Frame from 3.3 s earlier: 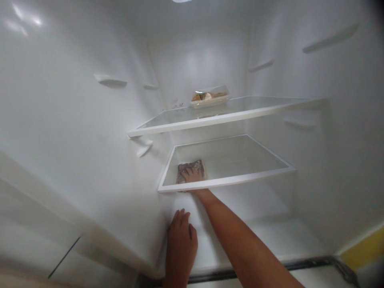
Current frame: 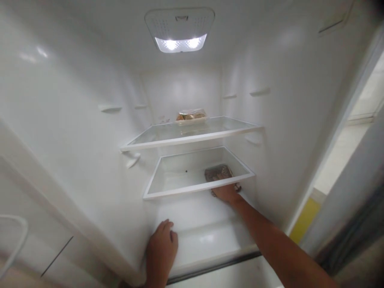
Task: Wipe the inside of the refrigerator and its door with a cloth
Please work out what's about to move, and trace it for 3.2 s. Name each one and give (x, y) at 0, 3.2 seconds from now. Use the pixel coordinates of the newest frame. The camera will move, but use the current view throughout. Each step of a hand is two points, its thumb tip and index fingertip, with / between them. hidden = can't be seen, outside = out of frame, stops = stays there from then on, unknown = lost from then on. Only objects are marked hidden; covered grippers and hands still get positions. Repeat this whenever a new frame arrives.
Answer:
left hand: (169, 231)/(172, 224) (173, 219)/(173, 208)

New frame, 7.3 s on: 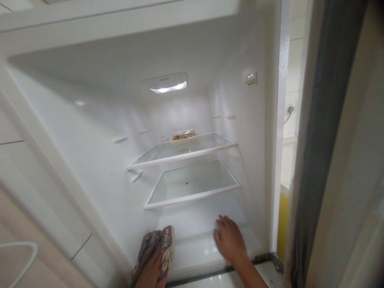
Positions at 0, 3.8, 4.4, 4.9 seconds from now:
brown patterned cloth: (155, 251) (223, 179) (241, 208) (248, 210)
left hand: (161, 271)/(165, 249) (230, 181)/(230, 178) (258, 219)/(250, 205) (232, 220)/(235, 210)
right hand: (218, 231)/(216, 223) (219, 230)/(215, 221) (228, 248)/(217, 232) (239, 222)/(231, 210)

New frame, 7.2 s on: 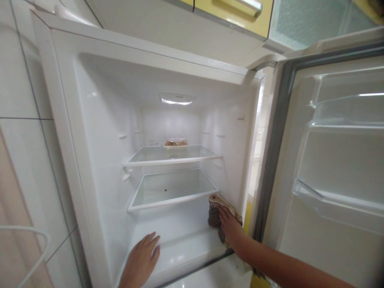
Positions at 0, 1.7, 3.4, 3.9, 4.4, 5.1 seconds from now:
brown patterned cloth: (223, 214) (215, 206) (205, 211) (206, 211) (198, 210) (198, 207)
left hand: (157, 247)/(159, 237) (157, 247)/(159, 237) (156, 250)/(158, 241) (139, 206)/(148, 205) (142, 204)/(150, 206) (144, 202)/(152, 206)
right hand: (224, 230)/(217, 222) (213, 215)/(208, 208) (203, 212)/(199, 206) (216, 202)/(207, 200) (205, 204)/(200, 201) (200, 201)/(199, 198)

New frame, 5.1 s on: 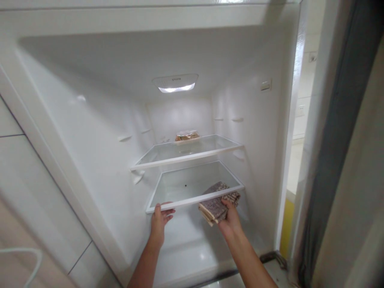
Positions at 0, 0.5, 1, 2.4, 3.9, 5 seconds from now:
brown patterned cloth: (219, 206) (199, 193) (172, 201) (183, 179) (200, 175) (210, 175)
left hand: (161, 202)/(170, 204) (158, 204)/(168, 199) (159, 207)/(169, 206) (159, 204)/(169, 214) stops
right hand: (220, 199)/(219, 195) (207, 190)/(200, 186) (182, 195)/(174, 192) (192, 171)/(186, 169) (207, 173)/(204, 167) unknown

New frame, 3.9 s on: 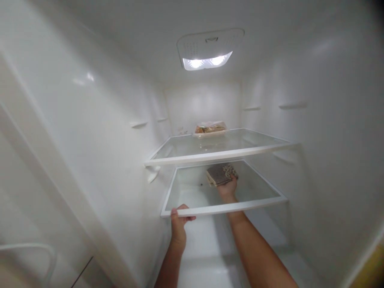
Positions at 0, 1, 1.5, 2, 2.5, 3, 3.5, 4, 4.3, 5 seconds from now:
brown patterned cloth: (221, 174) (234, 176) (241, 178) (239, 185) (236, 194) (239, 227) (190, 215) (259, 198) (244, 178) (189, 185)

